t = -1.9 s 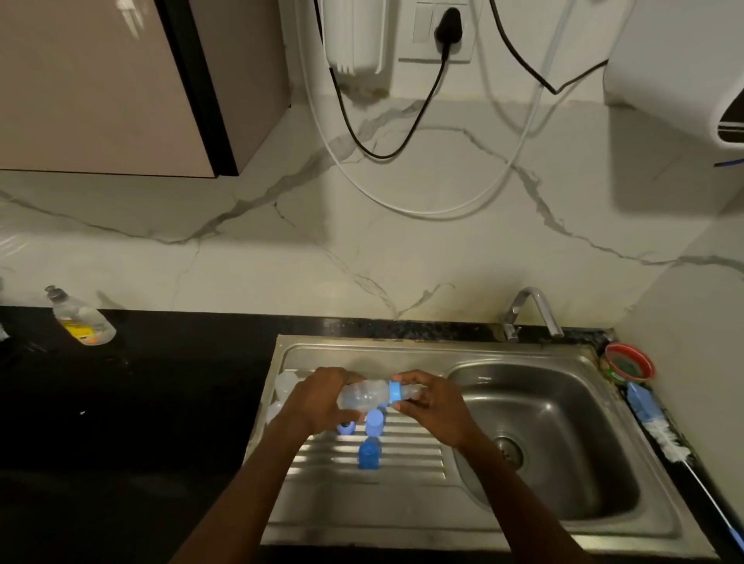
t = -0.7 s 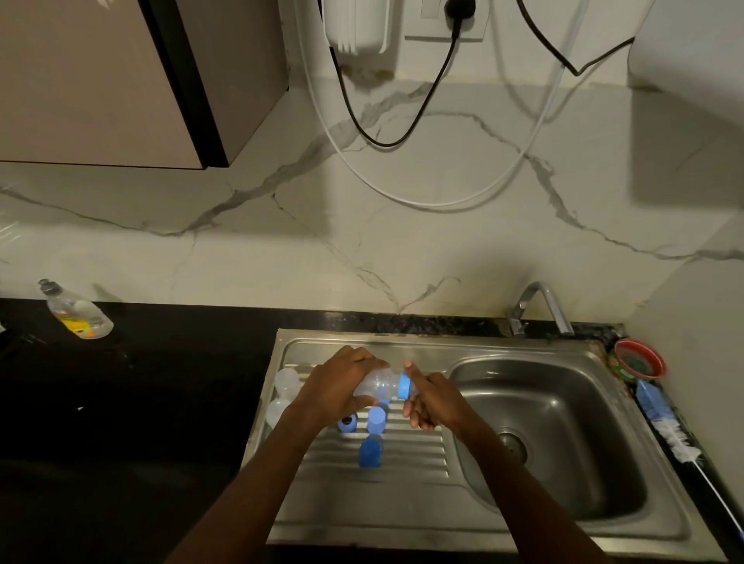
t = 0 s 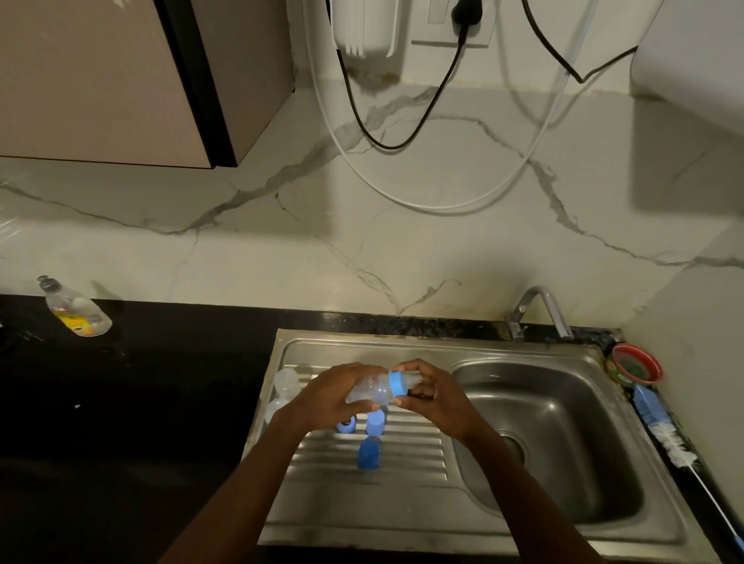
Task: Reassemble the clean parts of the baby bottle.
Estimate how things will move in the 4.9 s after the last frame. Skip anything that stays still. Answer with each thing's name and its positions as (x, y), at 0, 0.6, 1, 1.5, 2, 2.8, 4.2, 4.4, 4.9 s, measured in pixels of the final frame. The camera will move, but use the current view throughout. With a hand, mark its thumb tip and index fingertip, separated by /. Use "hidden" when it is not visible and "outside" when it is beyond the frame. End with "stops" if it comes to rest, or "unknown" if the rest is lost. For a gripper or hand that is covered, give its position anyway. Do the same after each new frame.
wide clear baby bottle: (369, 390) (377, 392) (377, 392) (348, 399) (322, 405) (340, 376) (392, 390) (397, 391) (386, 398)
blue collar with clear teat: (398, 384) (406, 387) (404, 397) (373, 396) (342, 409) (352, 392) (428, 394) (436, 394) (424, 399)
dark blue bottle cap: (369, 454) (369, 454) (369, 454) (369, 454) (363, 450) (463, 440) (445, 393) (451, 394) (437, 399)
left hand: (383, 400)/(383, 372) (383, 407)/(382, 373) (380, 408)/(389, 377) (359, 414)/(355, 379) (335, 422)/(326, 388) (340, 394)/(350, 369) (409, 402)/(403, 378) (417, 397)/(408, 378) (406, 402)/(395, 387)
right hand: (393, 398)/(395, 371) (402, 394)/(409, 384) (408, 369)/(401, 408) (367, 397)/(374, 403) (364, 458)/(355, 445) (463, 429)/(460, 414) (450, 395)/(446, 377) (452, 396)/(446, 378) (438, 397)/(434, 386)

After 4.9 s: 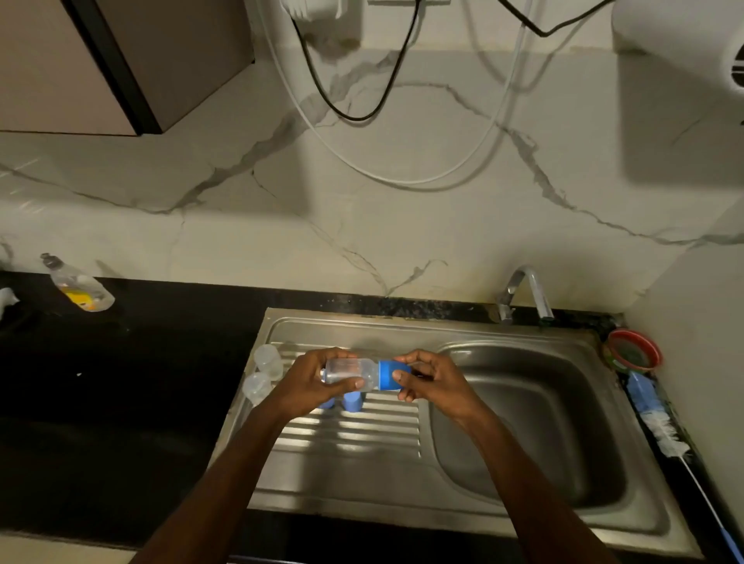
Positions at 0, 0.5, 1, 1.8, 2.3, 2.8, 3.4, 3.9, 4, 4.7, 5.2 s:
wide clear baby bottle: (351, 373) (285, 373) (179, 403) stops
dark blue bottle cap: (396, 374) (279, 351) (160, 387) stops
light blue screw ring: (324, 399) (324, 399) (324, 399) (324, 399) (321, 394) (319, 389) (398, 259) (405, 317) (416, 270) (433, 216) (415, 277)
clear silicone teat: hidden hidden hidden hidden hidden hidden (348, 278) (362, 314) (364, 285) (374, 208) (360, 289)
left hand: (360, 375)/(355, 361) (293, 378)/(287, 351) (171, 405)/(154, 381) (268, 389)/(274, 378) (297, 383)/(298, 384) (298, 396)/(294, 385) (341, 280)/(351, 282) (364, 319)/(359, 326) (364, 293)/(367, 292) (370, 219)/(371, 224) (362, 283)/(355, 286)
right hand: (396, 372)/(396, 362) (278, 362)/(292, 328) (259, 392)/(257, 388) (330, 407)/(327, 402) unknown

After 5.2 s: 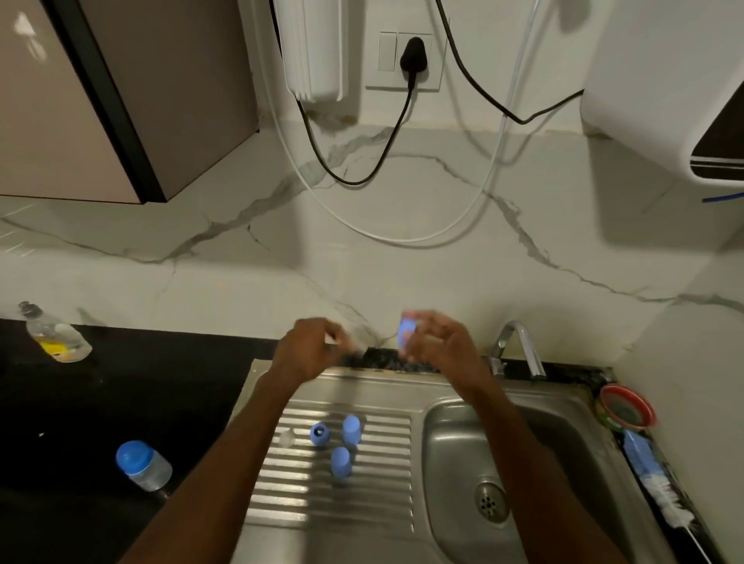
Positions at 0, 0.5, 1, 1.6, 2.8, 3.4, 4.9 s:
light blue screw ring: (407, 334) (379, 310) (366, 307) (373, 309) (372, 323) (383, 330) (335, 425)
clear silicone teat: (352, 347) (364, 314) (377, 309) (381, 314) (382, 329) (399, 336) (349, 428)
left hand: (355, 340)/(347, 342) (366, 316)/(362, 312) (366, 305)/(368, 316) (376, 306)/(372, 303) (371, 320)/(374, 328) (387, 330)/(392, 333) (250, 460)/(227, 427)
right hand: (409, 341)/(405, 329) (378, 317)/(381, 295) (365, 318)/(379, 302) (386, 313)/(385, 317) (392, 333)/(391, 335) (395, 342)/(405, 331) (329, 435)/(338, 417)

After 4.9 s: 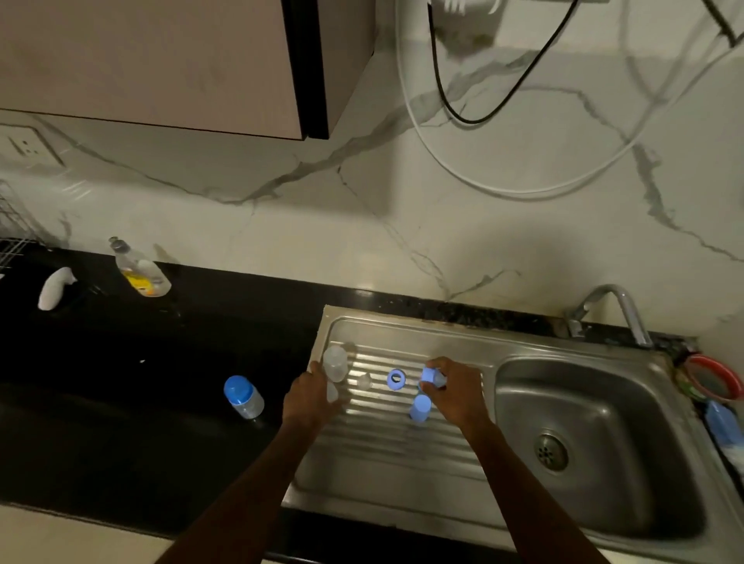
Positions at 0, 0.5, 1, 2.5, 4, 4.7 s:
light blue screw ring: (430, 377) (514, 235) (515, 244) (451, 311) (415, 324) (392, 344)
clear silicone teat: (442, 380) hidden hidden (468, 308) hidden hidden
small clear printed baby bottle: (328, 390) (390, 248) (424, 254) (430, 317) (399, 325) (371, 340)
left hand: (345, 401)/(319, 369) (364, 235)/(392, 240) (403, 237)/(405, 239) (440, 329)/(438, 309) (403, 333)/(399, 302) (385, 353)/(376, 328)
right hand: (423, 385)/(430, 369) (532, 235)/(519, 227) (517, 243)/(516, 236) (452, 324)/(454, 298) (413, 304)/(414, 331) (418, 410)/(413, 403)

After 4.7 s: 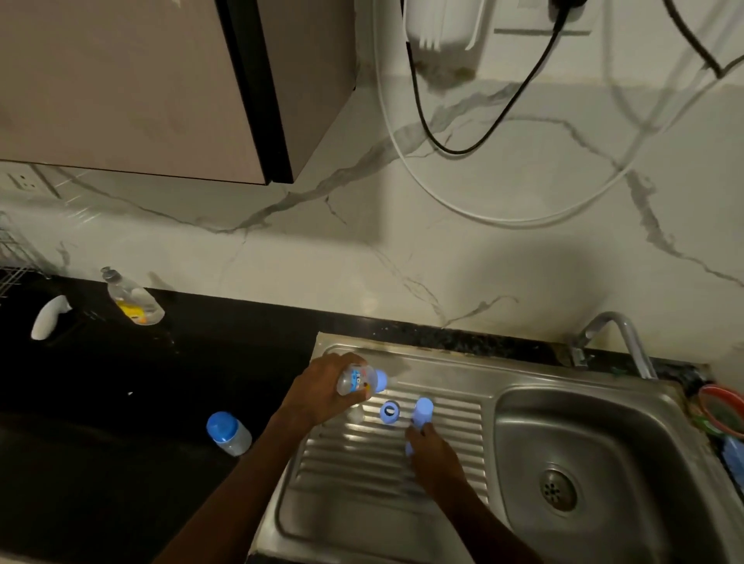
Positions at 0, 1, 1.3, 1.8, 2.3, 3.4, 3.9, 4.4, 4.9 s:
light blue screw ring: (379, 380) (417, 256) (418, 378) (435, 382) (418, 376) hidden hidden hidden hidden
clear silicone teat: hidden (433, 241) (436, 382) hidden hidden hidden hidden hidden hidden
small clear printed baby bottle: (355, 379) (390, 279) (388, 374) (402, 377) (385, 369) (252, 374) (247, 405) stops
light blue bottle cap: (412, 445) (610, 245) (487, 417) (463, 390) (443, 379) (237, 356) (240, 388) (231, 391) (231, 391)
left hand: (371, 391)/(364, 363) (403, 276)/(407, 270) (403, 401)/(394, 370) (421, 399)/(413, 368) (403, 391)/(400, 364) (252, 372)/(241, 348) (245, 396)/(241, 380) (337, 372)/(340, 363) (353, 455)/(356, 442)
right hand: (411, 448)/(405, 439) (610, 256)/(603, 240) (485, 426)/(492, 414) (459, 392)/(464, 376) (439, 381)/(441, 365) (354, 397)/(356, 379) (370, 410)/(373, 398) (397, 410)/(397, 408) (394, 424)/(390, 414)

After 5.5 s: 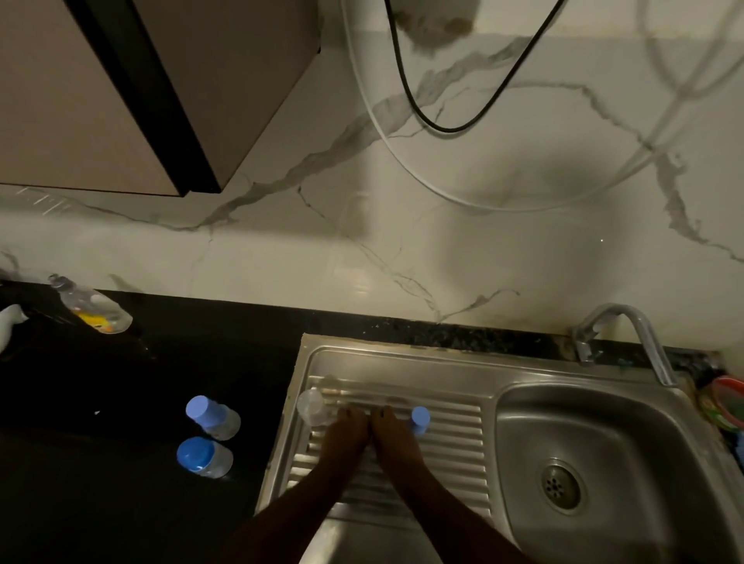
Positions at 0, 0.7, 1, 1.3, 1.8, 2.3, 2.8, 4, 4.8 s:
light blue screw ring: (399, 377) (433, 300) (457, 393) (469, 280) (450, 340) (424, 385) (403, 376) (403, 375) (395, 366)
clear silicone teat: hidden (395, 314) (371, 389) (395, 312) (358, 363) (370, 382) (387, 388) (411, 395) (407, 384)
left hand: (368, 465)/(364, 447) (386, 307)/(396, 312) (377, 385)/(373, 393) (388, 314)/(397, 323) (353, 362)/(349, 371) (368, 383)/(363, 392) (393, 397)/(397, 388) (414, 390)/(408, 390) (411, 380)/(407, 383)
right hand: (362, 465)/(367, 435) (429, 323)/(434, 304) (446, 395)/(447, 389) (456, 315)/(471, 284) (446, 369)/(455, 350) (415, 411)/(425, 390) (397, 404)/(406, 374) (415, 396)/(411, 401) (410, 389)/(418, 385)

